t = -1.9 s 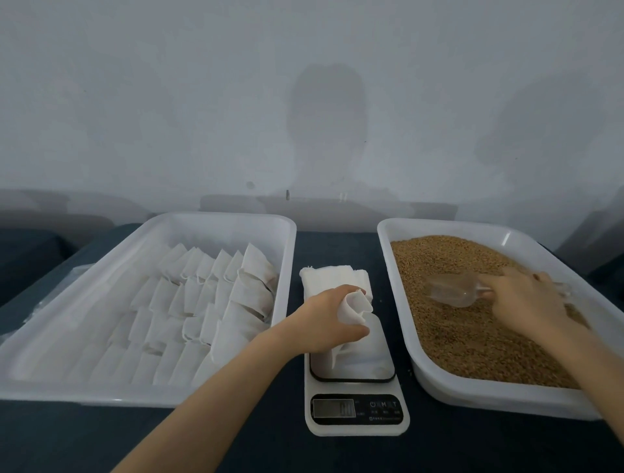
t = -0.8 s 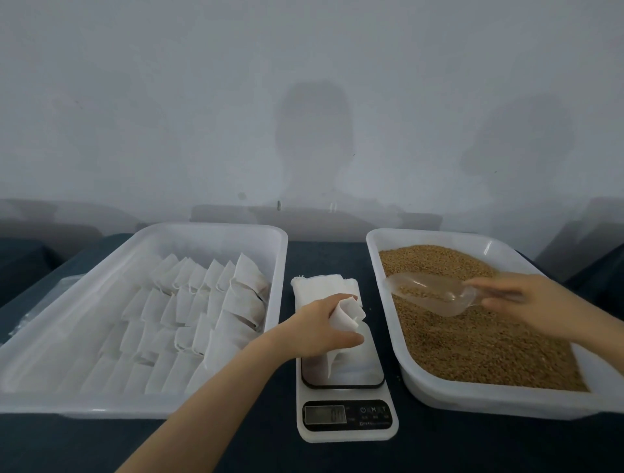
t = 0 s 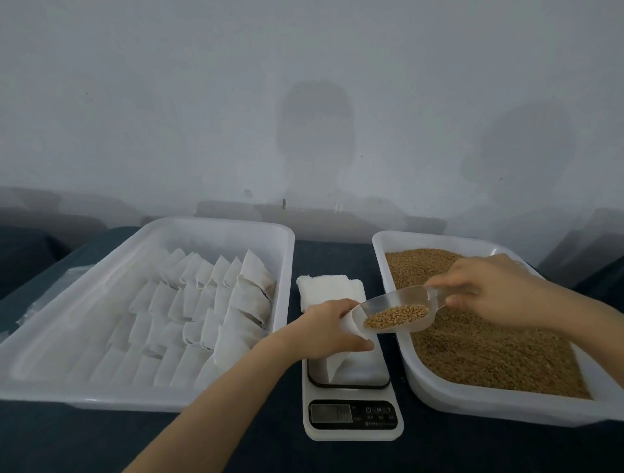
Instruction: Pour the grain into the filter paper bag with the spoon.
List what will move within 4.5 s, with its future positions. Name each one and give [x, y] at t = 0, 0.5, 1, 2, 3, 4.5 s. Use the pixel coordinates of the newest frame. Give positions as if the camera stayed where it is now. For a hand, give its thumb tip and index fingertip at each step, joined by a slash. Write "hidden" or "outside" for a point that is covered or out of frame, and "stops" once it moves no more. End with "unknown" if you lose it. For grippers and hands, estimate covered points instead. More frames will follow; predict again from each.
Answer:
clear plastic scoop: [409, 308] [398, 299] [389, 286] [465, 313] [464, 307] [386, 284]
left hand: [373, 341]/[367, 312] [376, 341]/[365, 311] [372, 330]/[360, 302] [365, 325]/[358, 304] [366, 328]/[360, 304] [371, 326]/[358, 299]
right hand: [435, 297]/[412, 282] [424, 274]/[395, 269] [428, 265]/[398, 264] [489, 310]/[465, 293] [494, 317]/[479, 293] [445, 264]/[408, 255]

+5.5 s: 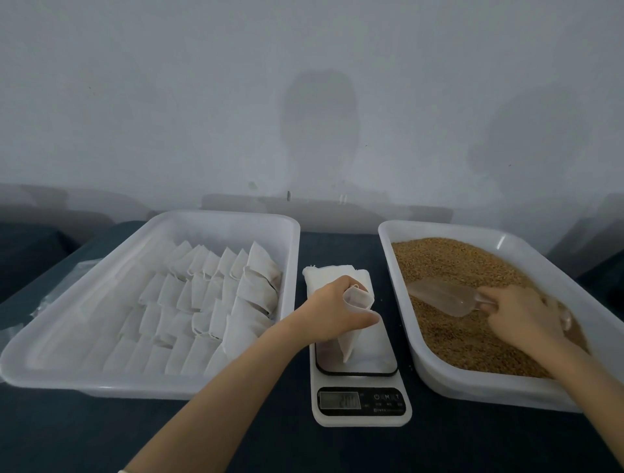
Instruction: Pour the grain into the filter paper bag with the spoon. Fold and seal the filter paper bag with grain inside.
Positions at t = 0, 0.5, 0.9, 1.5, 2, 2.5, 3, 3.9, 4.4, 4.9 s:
clear plastic scoop: [460, 299] [457, 301] [468, 296] [475, 303] [445, 280] [413, 273] [393, 268] [439, 298] [461, 313] [461, 313]
left hand: [378, 313]/[366, 290] [378, 312]/[365, 287] [378, 313]/[366, 288] [378, 313]/[366, 288] [378, 314]/[366, 289] [378, 313]/[368, 289] [377, 309]/[363, 288] [376, 307]/[363, 291] [369, 323]/[362, 293] [354, 304]/[350, 292]
right hand: [489, 304]/[470, 299] [481, 305]/[470, 287] [500, 305]/[487, 286] [503, 313]/[489, 293] [478, 285]/[458, 264] [438, 258]/[413, 241] [462, 245]/[415, 236] [405, 294]/[395, 279] [353, 307]/[356, 312] [370, 297]/[366, 297]

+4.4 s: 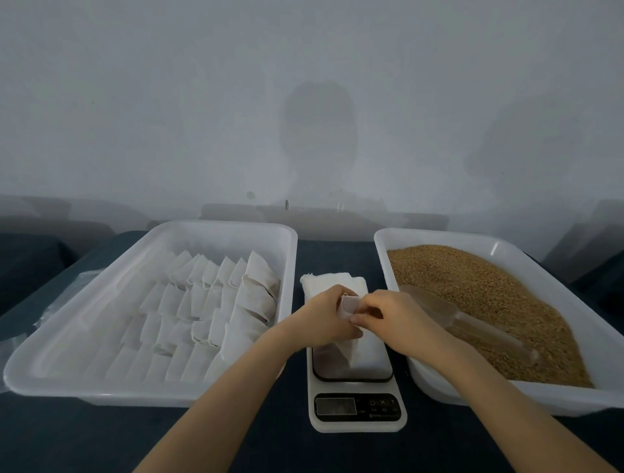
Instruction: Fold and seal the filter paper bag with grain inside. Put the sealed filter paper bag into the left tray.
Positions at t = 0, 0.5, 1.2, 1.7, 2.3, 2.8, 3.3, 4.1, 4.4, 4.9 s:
white filter paper bag: [349, 330] [358, 320] [355, 322] [354, 323] [354, 323] [354, 322] [333, 281] [184, 240] [185, 244] [173, 248]
left hand: [364, 329]/[357, 300] [349, 311]/[345, 300] [339, 306]/[337, 306] [339, 303]/[336, 302] [338, 304]/[336, 303] [341, 306]/[337, 304] [317, 272]/[302, 285] [175, 242]/[170, 246] [169, 244]/[167, 247] [327, 255]/[317, 259]
right hand: [348, 314]/[351, 319] [365, 304]/[360, 304] [373, 306]/[365, 294] [376, 305]/[369, 292] [375, 305]/[368, 293] [374, 307]/[369, 302] [383, 294]/[372, 287] [401, 311]/[379, 308] [384, 294]/[369, 291] [388, 291]/[373, 284]

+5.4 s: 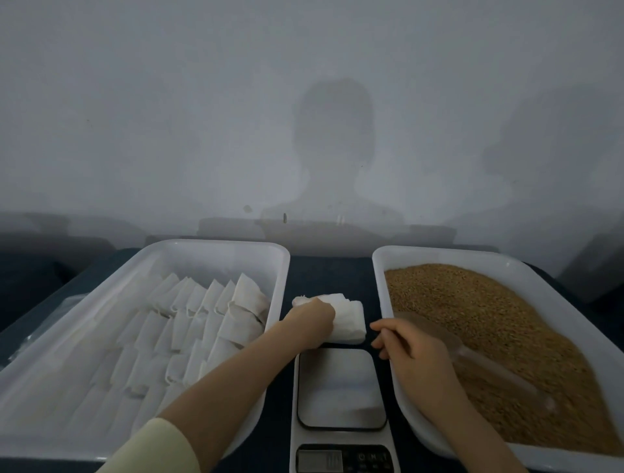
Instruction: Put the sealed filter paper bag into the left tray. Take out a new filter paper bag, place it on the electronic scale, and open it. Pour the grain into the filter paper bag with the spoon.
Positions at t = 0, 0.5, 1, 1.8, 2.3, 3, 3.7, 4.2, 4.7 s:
clear plastic scoop: [462, 352] [462, 352] [462, 352] [462, 352] [462, 352] [462, 352] [462, 352] [454, 344] [462, 337]
white filter paper bag: [333, 313] [333, 323] [337, 349] [344, 345] [345, 355] [346, 345] [341, 355] [336, 370] [335, 370]
left hand: [317, 319]/[316, 319] [321, 317]/[331, 322] [325, 307]/[323, 316] [337, 349]/[334, 317] [349, 370]/[354, 305] [346, 370]/[346, 313] [363, 373]/[356, 330] [362, 379]/[353, 333] [361, 378]/[350, 333]
right hand: [385, 333]/[370, 329] [341, 360]/[341, 329] [354, 347]/[353, 347] [358, 343]/[356, 343] [343, 350]/[350, 336] [348, 344]/[352, 353] [346, 342]/[354, 361] [459, 357]/[464, 330] [477, 347]/[477, 345]

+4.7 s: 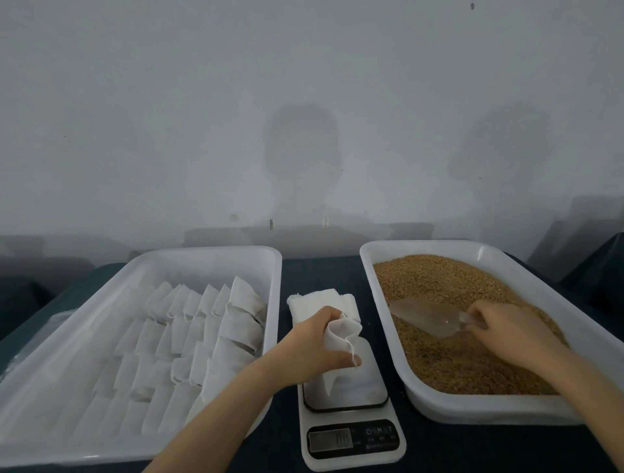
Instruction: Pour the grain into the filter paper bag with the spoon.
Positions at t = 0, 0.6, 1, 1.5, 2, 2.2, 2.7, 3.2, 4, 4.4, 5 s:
clear plastic scoop: [449, 319] [451, 325] [451, 327] [455, 330] [451, 311] [427, 304] [398, 316] [388, 316] [381, 310] [375, 303] [364, 305]
left hand: [363, 356]/[349, 317] [360, 356]/[347, 317] [360, 355]/[346, 316] [361, 354]/[347, 316] [362, 356]/[348, 317] [363, 355]/[348, 316] [361, 351]/[348, 318] [363, 352]/[349, 322] [366, 350]/[350, 321] [365, 346]/[349, 316] [360, 343]/[342, 313]
right hand: [463, 321]/[463, 320] [467, 322]/[452, 309] [474, 330]/[462, 315] [484, 338]/[471, 320] [483, 328]/[467, 303] [465, 314]/[444, 291] [433, 310]/[413, 300] [415, 293]/[396, 286] [405, 276]/[391, 282] [398, 264]/[395, 277] [404, 271]/[382, 282]

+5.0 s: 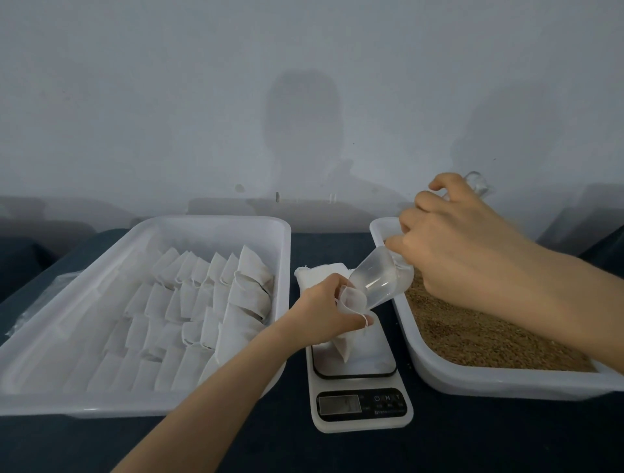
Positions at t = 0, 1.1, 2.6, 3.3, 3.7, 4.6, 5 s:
clear plastic scoop: [388, 272] [473, 294] [469, 301] [418, 273] [407, 281] stops
right hand: [429, 240]/[403, 252] [497, 289]/[469, 274] [499, 311]/[482, 288] [451, 267]/[429, 247] [438, 265]/[415, 252] [428, 247]/[406, 240] [429, 248]/[407, 241]

